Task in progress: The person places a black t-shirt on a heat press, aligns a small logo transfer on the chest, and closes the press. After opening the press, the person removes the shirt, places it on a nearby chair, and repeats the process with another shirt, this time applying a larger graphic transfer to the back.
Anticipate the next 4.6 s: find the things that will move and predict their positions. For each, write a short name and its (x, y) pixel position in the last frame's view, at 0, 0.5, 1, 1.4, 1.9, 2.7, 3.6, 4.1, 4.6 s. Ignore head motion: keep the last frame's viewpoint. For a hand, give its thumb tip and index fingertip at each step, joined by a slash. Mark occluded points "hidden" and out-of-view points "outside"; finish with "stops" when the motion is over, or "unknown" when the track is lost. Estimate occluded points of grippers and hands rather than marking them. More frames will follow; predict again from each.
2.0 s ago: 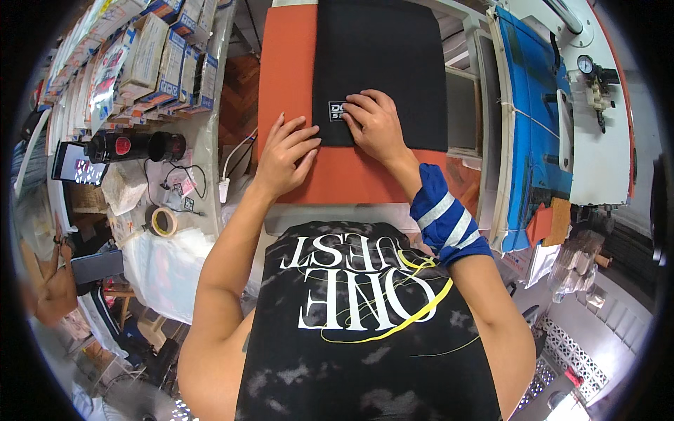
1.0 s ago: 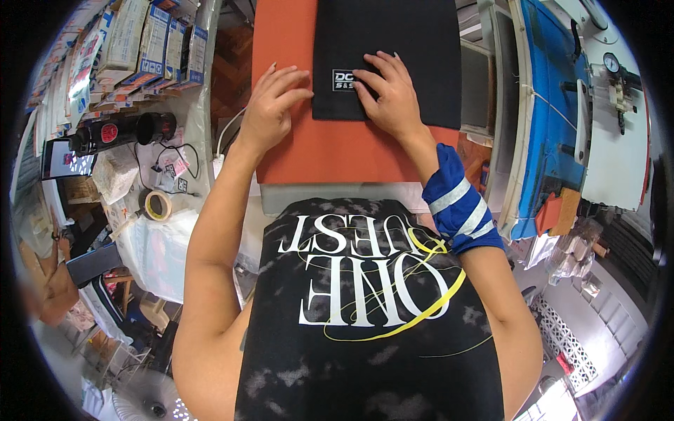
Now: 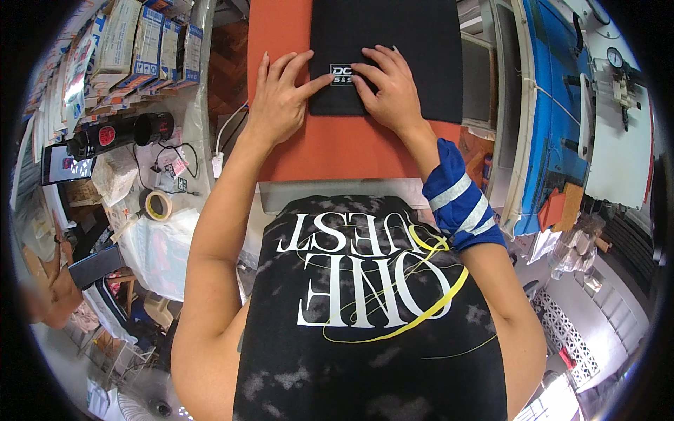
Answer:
blue and white sliding heat press head: (586, 112) (586, 112) (586, 112) (586, 112) (586, 112) (566, 98) (334, 103) (373, 83) (373, 83)
left hand: (304, 90)/(329, 77) (303, 90)/(330, 76) (303, 89)/(330, 75) (302, 90)/(329, 75) (238, 108)/(242, 101) (274, 226)/(270, 226) (294, 265)/(296, 263) (359, 348)/(356, 349) (367, 354)/(372, 359)
right hand: (357, 77)/(355, 65) (357, 78)/(356, 67) (358, 78)/(356, 67) (357, 77)/(357, 68) (587, 151)/(588, 152) (576, 162)/(574, 166) (344, 190)/(471, 152) (260, 352)/(246, 352) (364, 361)/(362, 361)

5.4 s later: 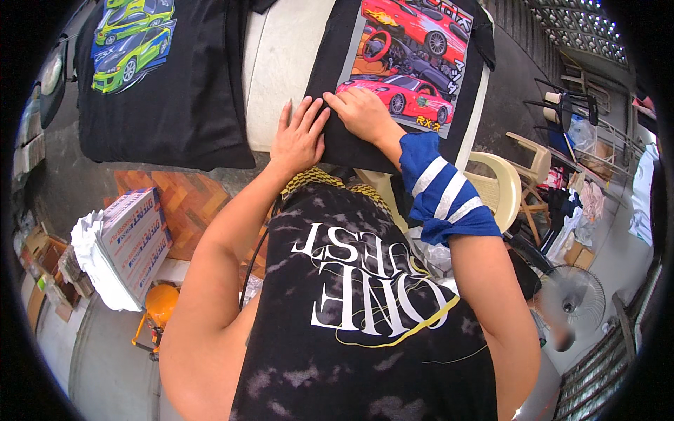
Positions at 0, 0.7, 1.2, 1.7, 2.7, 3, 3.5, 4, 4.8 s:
black t-shirt with large red car graphic: (400, 74) (400, 74) (400, 74) (400, 74) (400, 74) (400, 74) (400, 74) (407, 92) (425, 160)
large clear transfer film: (409, 63) (415, 66) (407, 54) (508, 118) (381, 293) (398, 286) hidden hidden hidden
left hand: (320, 136)/(327, 110) (322, 135)/(328, 109) (363, 92)/(368, 62) (356, 95)/(362, 65) (410, 66)/(417, 40) (392, 101)/(400, 70) (298, 57)/(273, 43) outside (428, 177)/(443, 165)
right hand: (338, 110)/(329, 97) (456, 65)/(461, 64) (438, 78)/(440, 76) (538, 172)/(540, 172) (331, 293)/(331, 295) (366, 292)/(365, 291) (362, 249)/(356, 245) (414, 198)/(408, 194) (449, 204)/(443, 183)

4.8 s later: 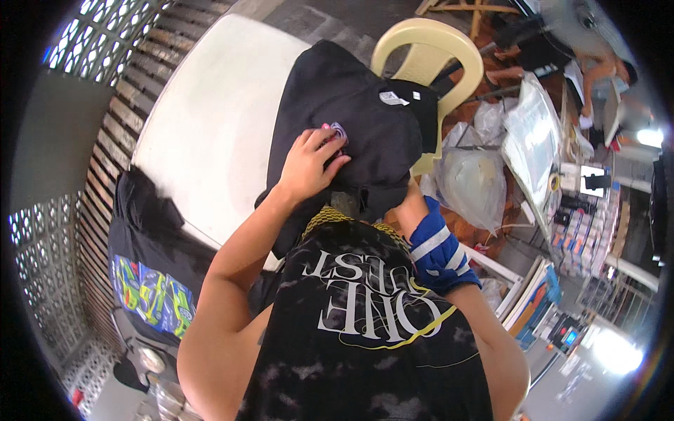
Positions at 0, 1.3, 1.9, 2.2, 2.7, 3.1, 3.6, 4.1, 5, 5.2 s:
blue and white sliding heat press head: (548, 321) (548, 321) (548, 321) (548, 321) (548, 321) (548, 321) (548, 321) (548, 321) (543, 332) (527, 360)
black t-shirt with large red car graphic: (348, 132) outside (501, 411) (481, 420) (467, 396) (470, 392) (475, 394) stops
small square transfer film: hidden hidden hidden (502, 399) (491, 384) (483, 379) (481, 376) (483, 376) (492, 386) (500, 391)
left hand: (344, 157)/(339, 135) (504, 411)/(524, 408) (543, 391)/(546, 391) (511, 382)/(512, 385) (476, 352)/(480, 355) (465, 359)/(475, 356) (477, 324)/(476, 317) (533, 345)/(537, 344) (540, 333)/(554, 321) (510, 375)/(524, 367)
right hand: (387, 138)/(366, 133) outside outside outside (389, 415)/(389, 410) (416, 402)/(417, 403) (475, 371)/(476, 372) (475, 372)/(480, 369) (486, 383)/(490, 382) (494, 385)/(497, 384)

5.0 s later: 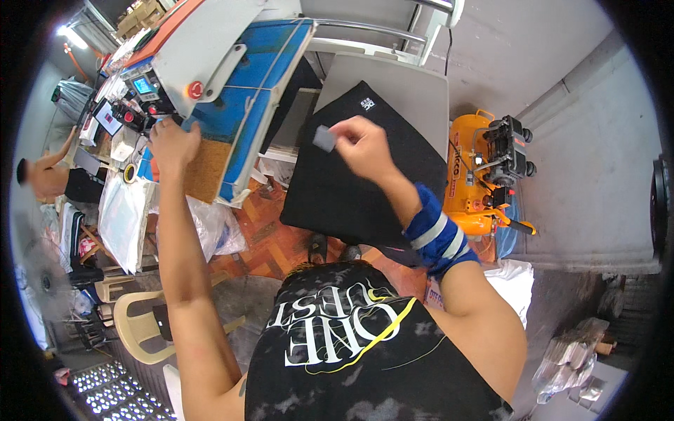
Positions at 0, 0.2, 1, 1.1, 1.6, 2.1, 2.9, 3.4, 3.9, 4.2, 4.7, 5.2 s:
black t-shirt with small chest print: (298, 86) (298, 86) (298, 86) (298, 86) (288, 96) (259, 41) (233, 139) (233, 139) (233, 139) (233, 139) (236, 136) (202, 212)
blue and white sliding heat press head: (216, 84) (247, 91) (391, 78) (404, 87) (378, 91) stops
small square transfer film: (324, 138) (281, 165) hidden hidden hidden hidden hidden hidden hidden hidden hidden hidden
small rectangular chest-print film: hidden hidden hidden hidden hidden hidden (246, 109) (223, 102) hidden hidden hidden hidden
left hand: (195, 124)/(168, 122) (253, 148)/(229, 124) (197, 234)/(199, 237) (195, 222)/(200, 225) (215, 120)/(211, 120) (144, 43)/(152, 41) (166, 181)/(166, 177) (158, 174)/(158, 166) (187, 247)/(191, 251) (175, 152)/(176, 149) (194, 86)/(196, 87) (167, 176)/(165, 169)
right hand: (340, 137)/(334, 131) (299, 160)/(293, 155) (421, 106)/(465, 111) (433, 109)/(476, 111) (284, 111)/(299, 101) (284, 51)/(281, 41) (238, 121)/(237, 117) (227, 103)/(228, 98) (242, 129)/(260, 108) (238, 135)/(248, 127) (217, 126)/(220, 131) (73, 228)/(79, 206)

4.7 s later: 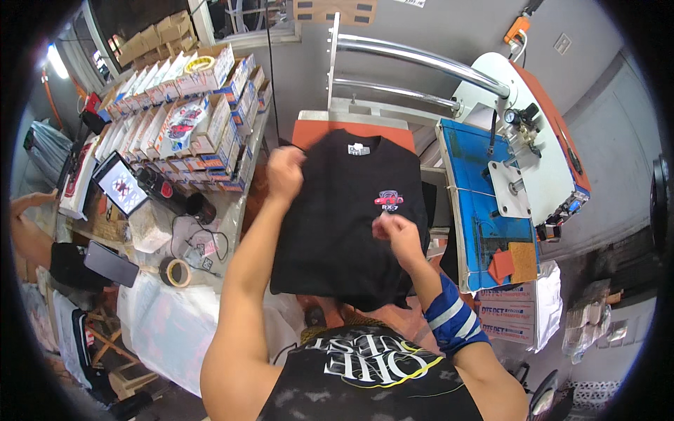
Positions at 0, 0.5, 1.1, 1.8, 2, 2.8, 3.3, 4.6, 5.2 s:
black t-shirt with small chest print: (345, 219) (393, 319) (356, 303) (353, 196) (348, 192) (342, 213) (341, 212) (347, 216) (346, 218)
left hand: (298, 157)/(300, 158) (364, 298)/(371, 291) (265, 315)/(260, 305) (220, 128)/(212, 127) (255, 99)/(252, 96) (315, 131)/(310, 119) (301, 180)/(304, 166) (330, 218)/(331, 217) (309, 200)/(310, 196)
right hand: (381, 218)/(375, 223) outside (460, 316)/(463, 309) (496, 147)/(499, 147) (458, 115)/(458, 113) (372, 132)/(383, 124) (388, 214)/(400, 196) (417, 242)/(418, 249) (417, 242)/(418, 251)

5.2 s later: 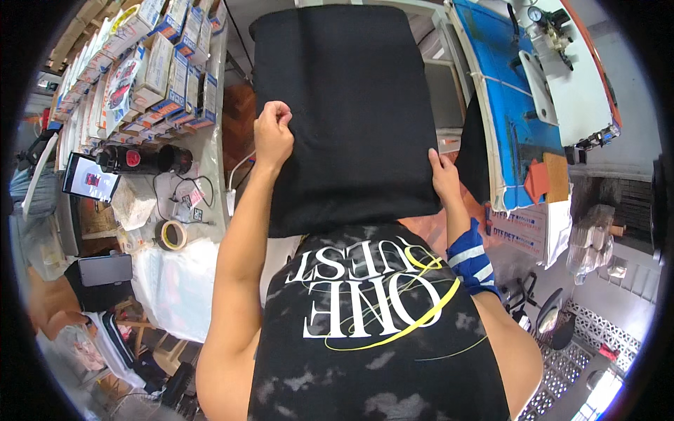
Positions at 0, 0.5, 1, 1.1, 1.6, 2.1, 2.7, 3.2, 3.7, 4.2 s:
black t-shirt with small chest print: (345, 121) (349, 118) (343, 112) (344, 111) (341, 97) (343, 104) (339, 104) (342, 106) (339, 123) (334, 118)
left hand: (296, 111)/(295, 106) (257, 134)/(252, 129) (254, 193)/(259, 193) (254, 193)/(257, 192) (327, 36)/(325, 24) (249, 45)/(257, 51) (247, 45)/(245, 53) (264, 154)/(265, 160) (258, 191)/(264, 191) (256, 195)/(258, 193)
right hand: (431, 147)/(432, 155) (439, 151)/(434, 158) (448, 169)/(443, 167) (446, 172)/(441, 171) (335, 45)/(340, 27) (412, 34)/(400, 43) (423, 39)/(424, 48) (439, 143)/(434, 151) (451, 167)/(444, 169) (439, 163)/(433, 160)

